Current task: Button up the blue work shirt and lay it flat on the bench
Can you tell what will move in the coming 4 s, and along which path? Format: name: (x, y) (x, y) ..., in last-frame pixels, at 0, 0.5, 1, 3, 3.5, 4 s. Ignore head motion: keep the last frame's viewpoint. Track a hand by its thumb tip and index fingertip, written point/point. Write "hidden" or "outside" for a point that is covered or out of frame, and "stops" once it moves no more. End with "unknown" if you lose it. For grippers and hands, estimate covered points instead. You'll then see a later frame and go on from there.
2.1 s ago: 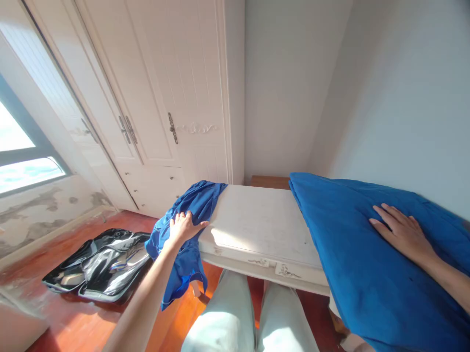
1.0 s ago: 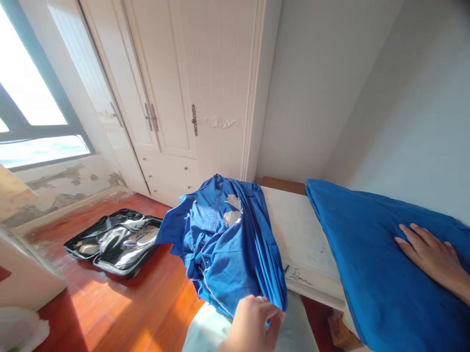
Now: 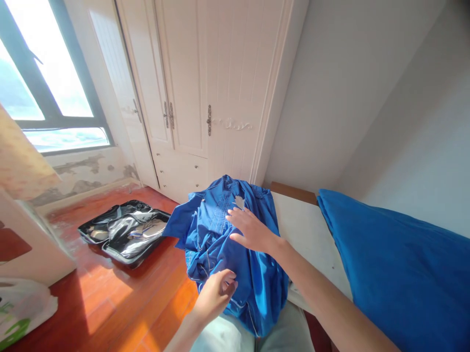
blue work shirt with white print: (231, 249) (229, 247) (228, 246) (214, 234) (201, 217) (189, 202)
left hand: (235, 283)/(238, 282) (226, 272)/(230, 271) (220, 267)/(224, 264) (221, 269)/(220, 275) unknown
right hand: (232, 238)/(224, 220) (244, 232)/(241, 217) (248, 224)/(246, 227) (238, 193)/(240, 192) unknown

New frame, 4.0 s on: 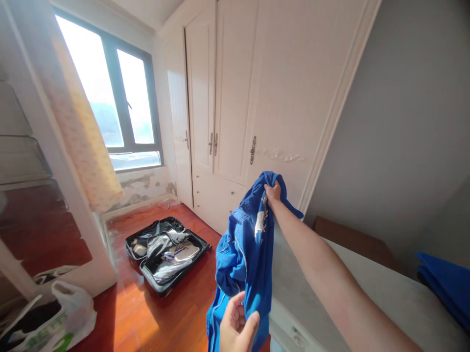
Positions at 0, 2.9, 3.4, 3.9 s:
blue work shirt with white print: (246, 254) hidden outside outside
left hand: (256, 309)/(248, 295) (345, 192)/(343, 192) (370, 90)/(325, 103) (331, 122)/(306, 127)

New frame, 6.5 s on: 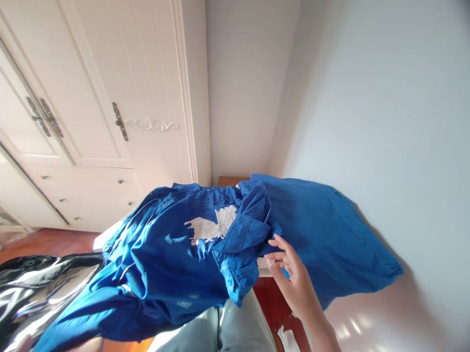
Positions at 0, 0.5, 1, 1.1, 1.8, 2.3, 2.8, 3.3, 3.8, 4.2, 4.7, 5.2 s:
blue work shirt with white print: (187, 254) (211, 234) (210, 240) (209, 241) (210, 241) (211, 242) (208, 242) stops
right hand: (273, 258)/(274, 236) (249, 249)/(255, 230) (249, 242)/(254, 221) (250, 240)/(252, 224) (247, 242)/(246, 239) (245, 243)/(248, 239) (234, 243)/(231, 240) (231, 244)/(228, 238) (230, 243)/(225, 237) (230, 246)/(225, 240) stops

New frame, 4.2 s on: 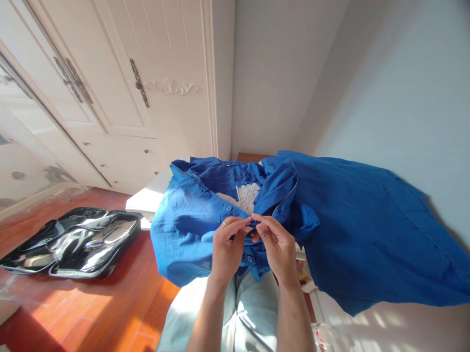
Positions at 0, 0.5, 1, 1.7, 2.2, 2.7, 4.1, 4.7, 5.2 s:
left hand: (248, 225)/(255, 221) (244, 223)/(253, 221) (241, 224)/(251, 222) (252, 226)/(256, 231) (245, 221)/(248, 225) (245, 221)/(246, 226) (242, 221)/(243, 219) (246, 224)/(249, 224) (241, 221)/(247, 225)
right hand: (257, 225)/(251, 217) (257, 220)/(251, 218) (255, 222)/(250, 219) (258, 220)/(253, 217) (251, 228)/(252, 211) (252, 230)/(252, 215) (249, 229)/(252, 213) stops

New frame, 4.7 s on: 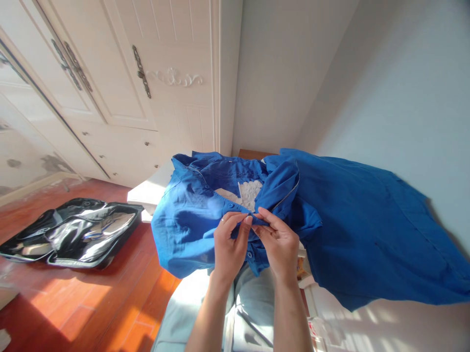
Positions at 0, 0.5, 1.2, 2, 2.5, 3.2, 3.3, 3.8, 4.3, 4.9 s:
left hand: (251, 219)/(253, 219) (245, 216)/(250, 220) (239, 215)/(245, 225) (238, 216)/(242, 226) (239, 215)/(243, 228) (237, 215)/(237, 220) (238, 215)/(239, 221) (250, 227)/(250, 222) (237, 227)/(249, 222) (235, 228)/(247, 223)
right hand: (254, 223)/(258, 209) (252, 224)/(254, 209) (250, 226)/(249, 210) (250, 226)/(245, 215) (250, 225)/(245, 217) (247, 224)/(244, 215) (248, 225)/(244, 215) (257, 224)/(254, 215) stops

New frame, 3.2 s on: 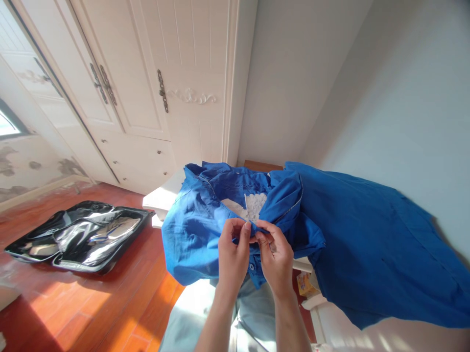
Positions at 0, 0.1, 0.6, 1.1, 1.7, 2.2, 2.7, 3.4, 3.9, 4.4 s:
left hand: (250, 223)/(249, 229) (251, 224)/(251, 230) (261, 235)/(260, 230) (248, 235)/(260, 231) (245, 236)/(258, 232) (248, 235)/(258, 233) (248, 237)/(258, 234) (252, 237)/(266, 238) (261, 239)/(265, 241) (253, 231)/(258, 242)
right hand: (259, 233)/(255, 224) (259, 233)/(255, 224) (267, 233)/(264, 224) (264, 234)/(264, 226) (263, 235)/(264, 227) (263, 235)/(265, 226) (264, 236)/(265, 225) (270, 234)/(266, 225) (269, 233)/(267, 227) (264, 232)/(263, 227)

